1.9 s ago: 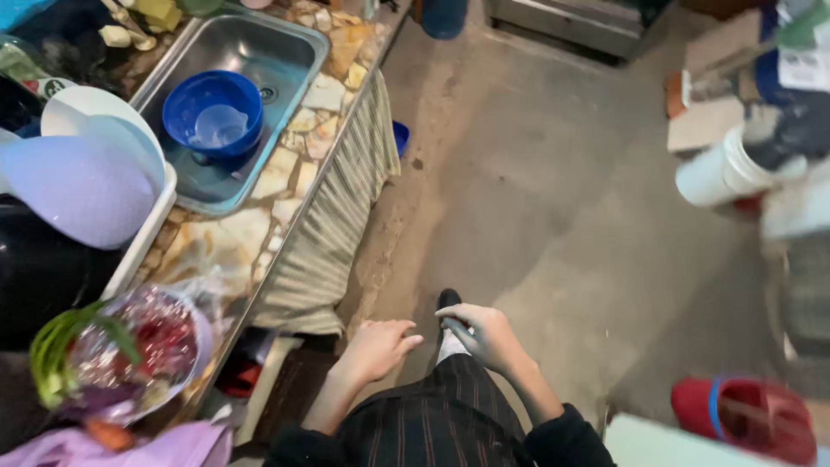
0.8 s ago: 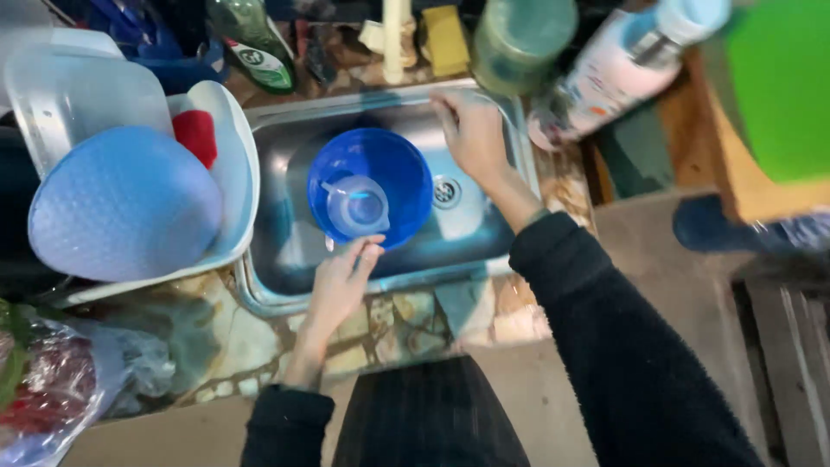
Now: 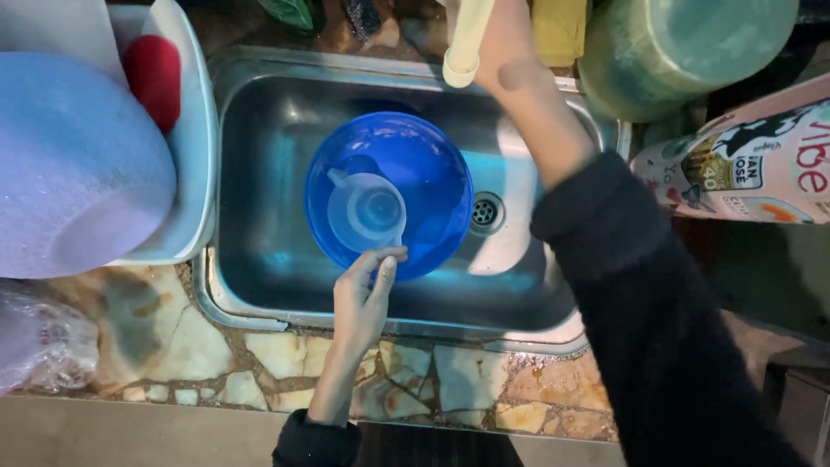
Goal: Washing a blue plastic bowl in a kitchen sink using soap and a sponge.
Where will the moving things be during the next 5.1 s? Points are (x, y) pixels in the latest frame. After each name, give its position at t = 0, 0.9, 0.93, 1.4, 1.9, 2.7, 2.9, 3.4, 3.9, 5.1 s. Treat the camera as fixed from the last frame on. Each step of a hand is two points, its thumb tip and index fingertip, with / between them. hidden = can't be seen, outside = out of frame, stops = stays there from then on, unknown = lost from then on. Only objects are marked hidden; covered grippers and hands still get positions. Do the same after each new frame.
blue plastic bowl: (389, 196) (363, 108) stops
left hand: (392, 257)/(401, 249) (448, 75)/(457, 75) (447, 73)/(457, 72) (436, 59)/(446, 64) (431, 33)/(422, 29) outside outside outside outside (360, 19)/(383, 39)

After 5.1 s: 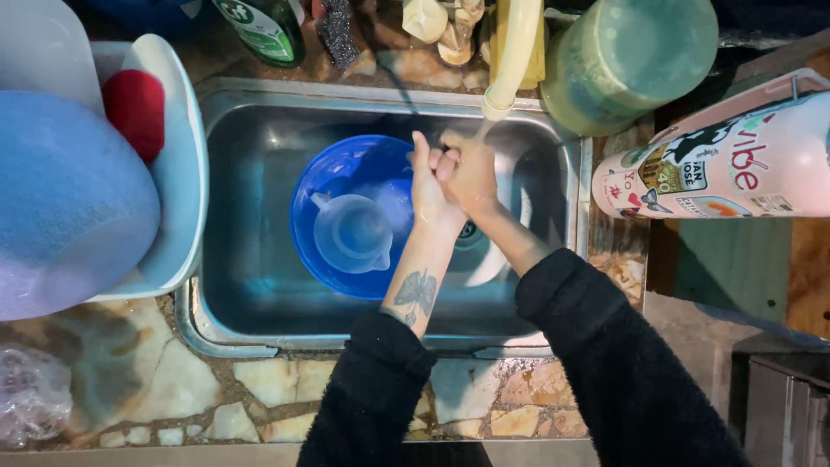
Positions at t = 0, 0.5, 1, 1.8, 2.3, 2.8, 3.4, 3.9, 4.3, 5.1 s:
clear plastic measuring cup: (353, 233) (353, 233) (353, 233) (353, 233) (353, 233) (353, 233) (353, 233) (353, 233) (353, 233) (382, 232)
left hand: (414, 135)/(430, 163) (420, 158)/(428, 143) (452, 172)/(442, 125) (456, 138)/(448, 150) (463, 142)/(465, 127) (451, 146)/(462, 148) (447, 133)/(462, 120) (462, 115)/(461, 111) (433, 166)/(427, 158) (411, 197)/(390, 191)
right hand: (432, 152)/(448, 158) (422, 166)/(435, 162) (465, 92)/(423, 134) (439, 116)/(448, 138) (472, 106)/(435, 114) (435, 147)/(427, 132) (461, 95)/(411, 116) (451, 116)/(443, 129) (441, 118)/(456, 146) (425, 245)/(413, 221)

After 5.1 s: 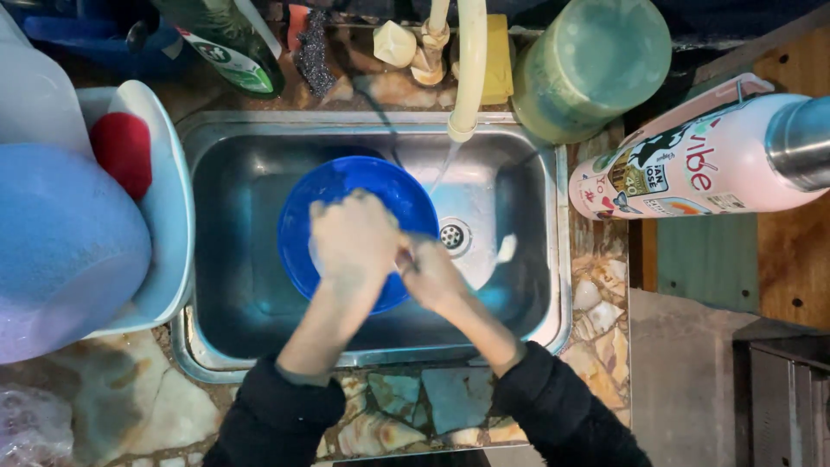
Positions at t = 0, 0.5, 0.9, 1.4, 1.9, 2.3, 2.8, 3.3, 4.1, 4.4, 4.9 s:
blue plastic bowl: (359, 233) (359, 233) (359, 233) (359, 233) (359, 233) (359, 233) (359, 233) (359, 233) (360, 233) (373, 231) (435, 216)
clear plastic measuring cup: (363, 246) (430, 181) (444, 178) (437, 174) (464, 167) (451, 189) (429, 169) (377, 178) hidden hidden hidden
left hand: (383, 211)/(362, 206) (421, 200)/(423, 162) (411, 190)/(414, 153) (457, 238)/(455, 214) (436, 141)/(441, 122) (430, 138)/(445, 133) (418, 174)/(392, 126) (398, 220)/(332, 146) unknown
right hand: (403, 257)/(390, 234) (411, 189)/(400, 176) (433, 196)/(412, 180) (481, 146)/(432, 153) (434, 197)/(431, 184) (440, 195)/(429, 187) (447, 144)/(432, 151) (435, 173)/(425, 163) (436, 206)/(437, 198) (441, 228)/(442, 209) (498, 229)/(504, 222)

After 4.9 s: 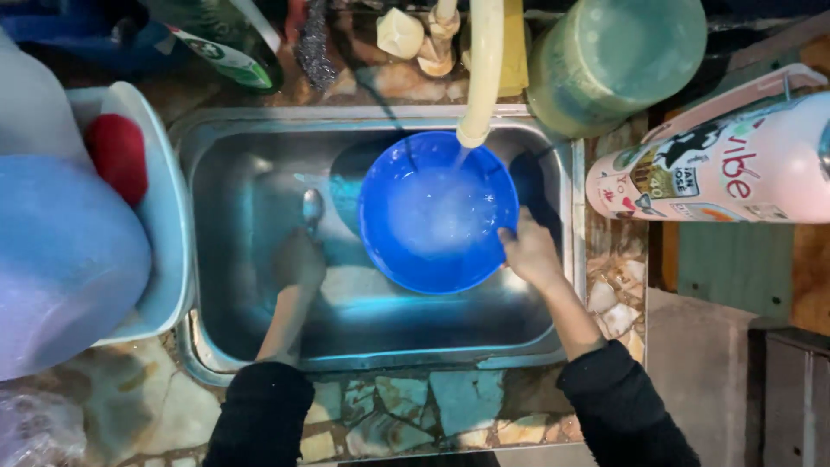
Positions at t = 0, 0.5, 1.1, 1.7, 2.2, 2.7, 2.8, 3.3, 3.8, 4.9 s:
metal spoon: (311, 221) (416, 206) (422, 213) (420, 209) (426, 210) (415, 209) (416, 203) (414, 208) (435, 189) (421, 206)
left hand: (318, 239)/(299, 237) (417, 226)/(427, 227) (420, 229)/(422, 225) (426, 219)/(435, 221) (420, 223)/(436, 234) (406, 214)/(421, 224) (409, 210)/(423, 221) (414, 212)/(425, 223) (436, 192)/(448, 195) (406, 252)/(415, 271)
right hand: (504, 226)/(510, 218) (400, 194)/(418, 188) (425, 156)/(432, 178) (412, 171)/(419, 184) (412, 194)/(410, 177) (406, 167)/(419, 166) (398, 186)/(422, 163) (404, 149)/(424, 172) (448, 132)/(451, 151) (406, 188)/(416, 166)

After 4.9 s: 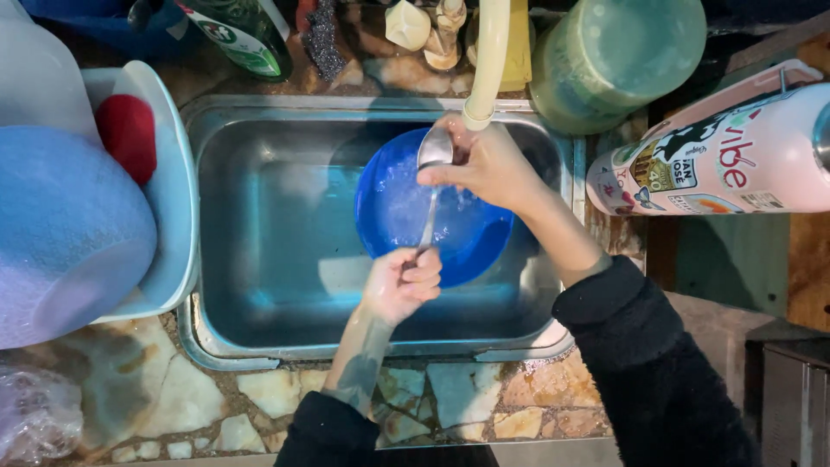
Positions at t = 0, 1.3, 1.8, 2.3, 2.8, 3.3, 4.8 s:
metal spoon: (432, 197) (430, 173) (432, 173) (427, 181) (426, 178) (431, 173) hidden
left hand: (415, 244)/(423, 262) (435, 188)/(433, 182) (434, 196)/(435, 187) (430, 200)/(432, 194) (426, 186)/(424, 187) (429, 185)/(430, 180) outside
right hand: (420, 177)/(429, 157) (433, 170)/(434, 158) (427, 155)/(429, 155) (420, 158)/(436, 151) (435, 172)/(440, 155) (438, 165)/(452, 148) (437, 54)/(407, 35)

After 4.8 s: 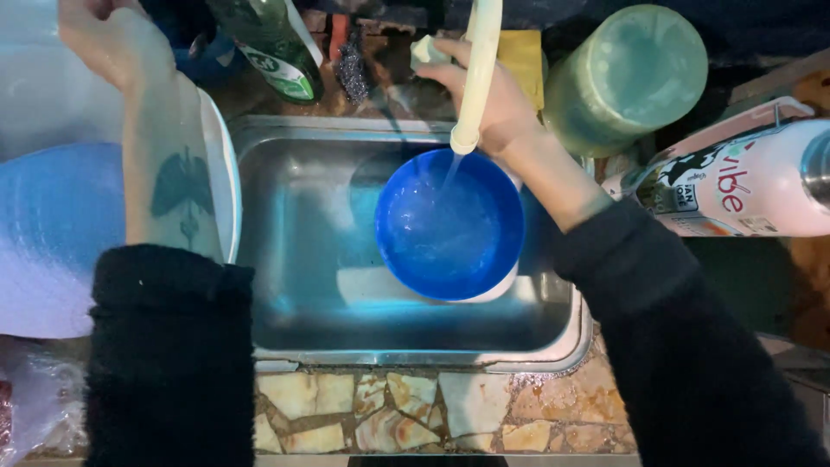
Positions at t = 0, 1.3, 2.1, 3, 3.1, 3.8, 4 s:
blue plastic bowl: (450, 224) (471, 258) (438, 241) (450, 258) stops
green dish soap bottle: (270, 52) (270, 52) (270, 52) hidden hidden (356, 207) (351, 199)
white bottle with green cap: (306, 36) (306, 36) (306, 36) (306, 36) (306, 36) (306, 36) (317, 135)
left hand: outside (441, 311)/(447, 292) (398, 297)/(380, 270) (385, 297)/(349, 271) (386, 297)/(357, 272) (300, 207)/(348, 181) (319, 192)/(351, 181)
right hand: (453, 85)/(425, 69) (493, 227)/(508, 199) (470, 225)/(504, 200) unknown

